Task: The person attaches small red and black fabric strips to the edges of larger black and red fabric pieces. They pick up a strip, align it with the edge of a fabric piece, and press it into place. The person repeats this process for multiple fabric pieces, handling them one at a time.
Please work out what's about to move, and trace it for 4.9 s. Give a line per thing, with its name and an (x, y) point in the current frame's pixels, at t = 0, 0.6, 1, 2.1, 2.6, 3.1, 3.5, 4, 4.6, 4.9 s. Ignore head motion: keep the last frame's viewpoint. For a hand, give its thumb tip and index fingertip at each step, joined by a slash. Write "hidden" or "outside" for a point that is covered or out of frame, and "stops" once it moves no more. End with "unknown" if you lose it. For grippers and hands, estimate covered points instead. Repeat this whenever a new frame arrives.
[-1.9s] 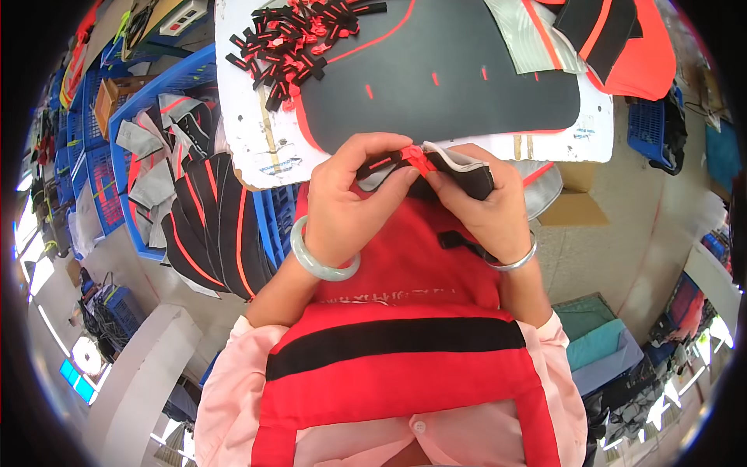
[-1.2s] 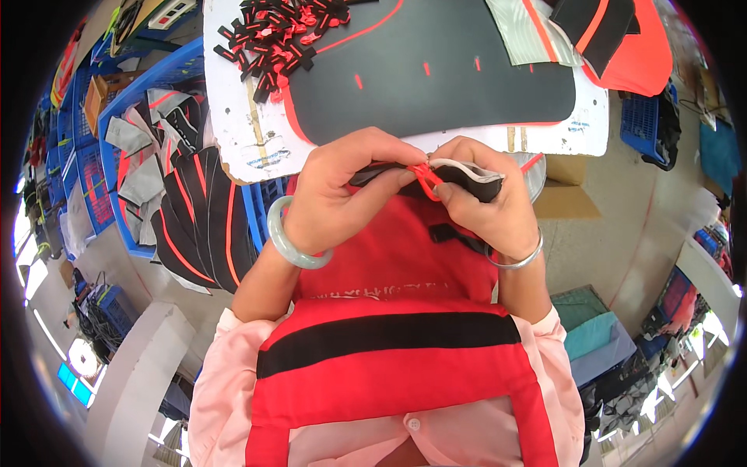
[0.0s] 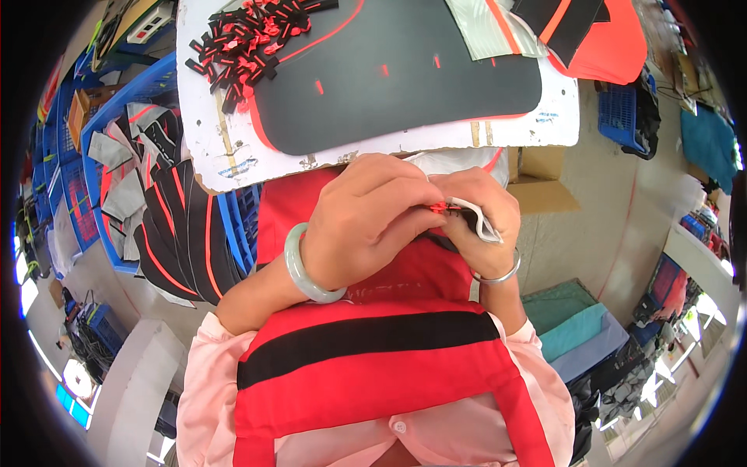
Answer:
black and silver fabric panel with red zipper: (465, 212) (463, 218) (464, 218) (450, 189) (454, 122) (349, 176) (144, 244) (169, 282) (168, 282) (173, 243)
small red zipper slider with black pull tab: (438, 208) (435, 210) (435, 212) (423, 183) (430, 149) (226, 223) (134, 273) hidden hidden hidden
left hand: (426, 216)/(433, 198) (427, 218)/(432, 200) (425, 216)/(430, 200) (416, 197)/(415, 182) (422, 139)/(421, 129) (221, 208)/(211, 185) (159, 307)/(145, 237) (159, 286)/(159, 276) (156, 282)/(157, 275) (169, 252)/(148, 250)
right hand: (433, 212)/(437, 195) (432, 214)/(433, 197) (434, 214)/(435, 197) (431, 197)/(432, 181) (421, 159)/(451, 158) (476, 191)/(506, 154) (261, 235)/(256, 221) (320, 215)/(301, 194) (321, 201)/(309, 183) (300, 195)/(274, 156)

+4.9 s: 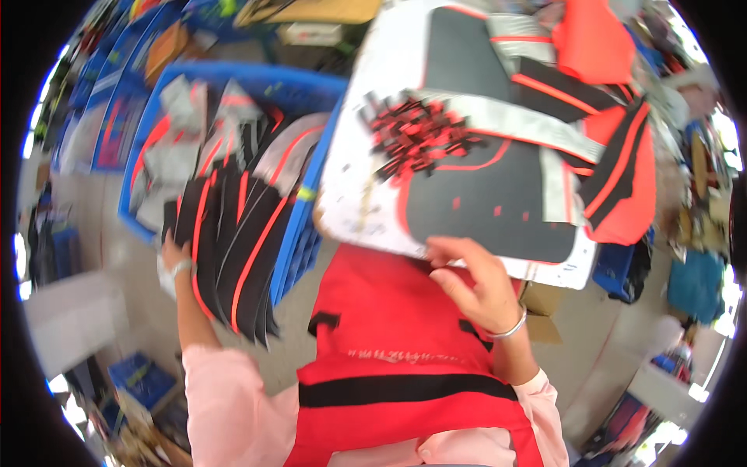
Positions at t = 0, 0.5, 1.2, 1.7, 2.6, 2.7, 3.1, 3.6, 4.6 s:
black and silver fabric panel with red zipper: (195, 239) (225, 238) stops
black and silver fabric panel with red zipper: (620, 163) (620, 163) (620, 163) (620, 163) (620, 163) (620, 159) (626, 160) (551, 239) (520, 284)
left hand: (187, 245)/(166, 229) (359, 394)/(365, 365) outside/(544, 465) (622, 354)/(616, 352) (522, 280)/(530, 270) (491, 250)/(502, 239) (461, 229)/(471, 207) (567, 220)/(567, 214) (499, 257)/(515, 250)
right hand: (437, 277)/(436, 244) outside/(641, 463) outside (583, 459)/(575, 454) (576, 216)/(585, 207) (576, 199)/(601, 193) (588, 212)/(597, 201) (484, 366)/(480, 359) (525, 268)/(533, 249)

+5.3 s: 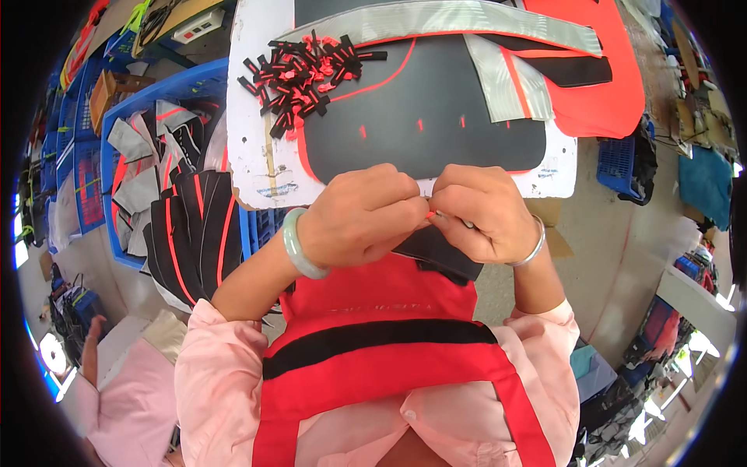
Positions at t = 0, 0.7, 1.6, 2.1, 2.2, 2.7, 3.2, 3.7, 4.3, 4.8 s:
black and silver fabric panel with red zipper: (441, 243) (364, 226) (344, 211) (340, 226) (344, 237) (372, 223) (399, 203) (446, 219) (468, 212) (497, 230)
small red zipper slider with black pull tab: hidden hidden (347, 176) (361, 185) (351, 184) (371, 204) (378, 182) (402, 214) (423, 214) (448, 240)
left hand: (410, 217)/(420, 209) (398, 199)/(398, 187) (324, 184)/(327, 174) (348, 171)/(355, 165) (336, 161)/(350, 155) (357, 196)/(360, 189) (382, 197)/(384, 170) (389, 219)/(410, 200) (398, 215)/(427, 201) (435, 252)/(448, 230)
right hand: (441, 216)/(443, 215) (405, 197)/(409, 190) (389, 198)/(393, 184) (375, 236)/(370, 218) (371, 247)/(368, 230) (384, 213)/(399, 199) (393, 197)/(408, 185) (431, 230)/(437, 221) (433, 221)/(439, 211) (446, 240)/(446, 226)

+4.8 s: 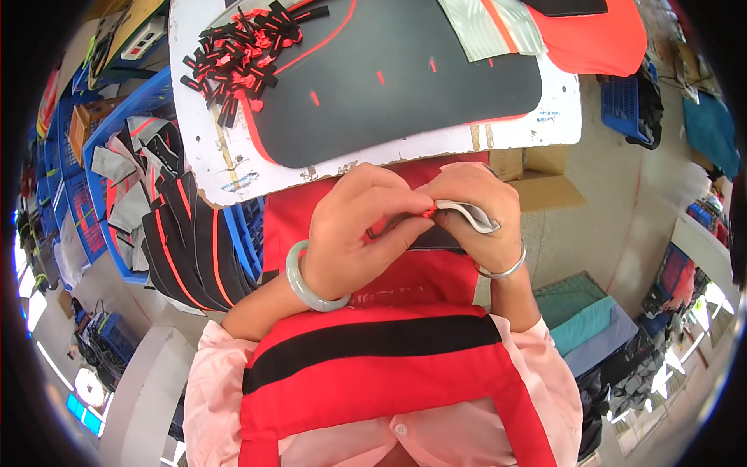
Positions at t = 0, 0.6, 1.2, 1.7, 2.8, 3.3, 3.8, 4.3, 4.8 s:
black and silver fabric panel with red zipper: (446, 228) (436, 226) (441, 232) (452, 228) (435, 224) (428, 229) (426, 229) (432, 231) (438, 234)
small red zipper slider with black pull tab: (427, 211) (418, 205) (425, 210) (438, 203) (416, 202) (410, 204) (410, 206) (420, 210) (426, 212)
left hand: (415, 227)/(423, 200) (411, 213)/(414, 194) (419, 221)/(422, 204) (428, 209)/(441, 193) (411, 208)/(415, 192) (406, 212)/(410, 195) (406, 212)/(411, 196) (414, 215)/(420, 198) (421, 222)/(425, 207)

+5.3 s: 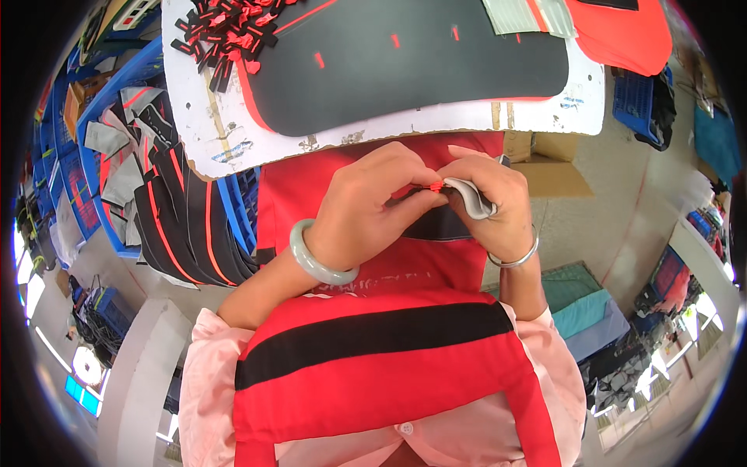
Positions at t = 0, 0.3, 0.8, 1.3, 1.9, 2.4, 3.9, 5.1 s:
black and silver fabric panel with red zipper: (449, 216) (451, 218) (446, 201) (438, 149) (425, 131) (386, 116) (186, 226) (205, 215)
small red zipper slider with black pull tab: (434, 187) (435, 187) (419, 162) (395, 149) (384, 152) (352, 111) hidden hidden
left hand: (431, 199)/(434, 182) (429, 198)/(434, 180) (419, 173)/(422, 161) (380, 140)/(377, 149) (371, 118)/(373, 128) (309, 85)/(309, 87) (148, 243)/(149, 217) (197, 221)/(174, 219)
right hand: (454, 194)/(442, 176) (457, 196)/(443, 179) (456, 167)/(459, 142) (400, 160)/(421, 153) (395, 159)/(387, 142) (427, 145)/(432, 126) (229, 191)/(209, 150) (365, 140)/(357, 120)

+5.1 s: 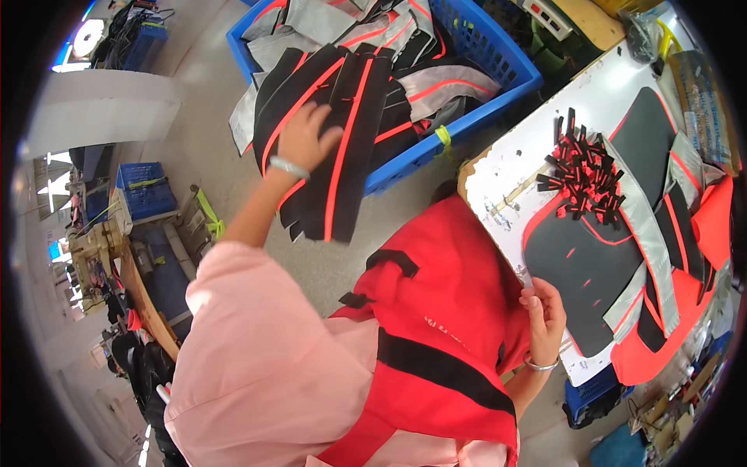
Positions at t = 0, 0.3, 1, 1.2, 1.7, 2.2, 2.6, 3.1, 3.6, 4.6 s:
black and silver fabric panel with red zipper: (345, 142) (357, 141) (351, 129) (374, 141) (374, 130) stops
silver-backed black fabric panel with red zipper: (644, 228) (644, 228) (644, 228) (641, 224) (639, 221) (696, 274) (644, 291) (578, 350) (564, 363) (652, 430)
left hand: (339, 138)/(328, 108) (350, 190)/(339, 155) (345, 171)/(349, 145) (383, 173)/(396, 154) (570, 184)/(589, 135) (576, 193)/(599, 147) (577, 247)/(604, 211) (597, 343)/(603, 337) (564, 346)/(582, 353) (516, 368)/(523, 361)
right hand: (532, 297)/(534, 280) (531, 301)/(534, 286) (647, 272)/(669, 262) (650, 268)/(660, 260) (652, 263)/(660, 256) (696, 308)/(702, 296) (627, 371)/(639, 360) (559, 398)/(595, 355) (576, 365)/(590, 362) unknown

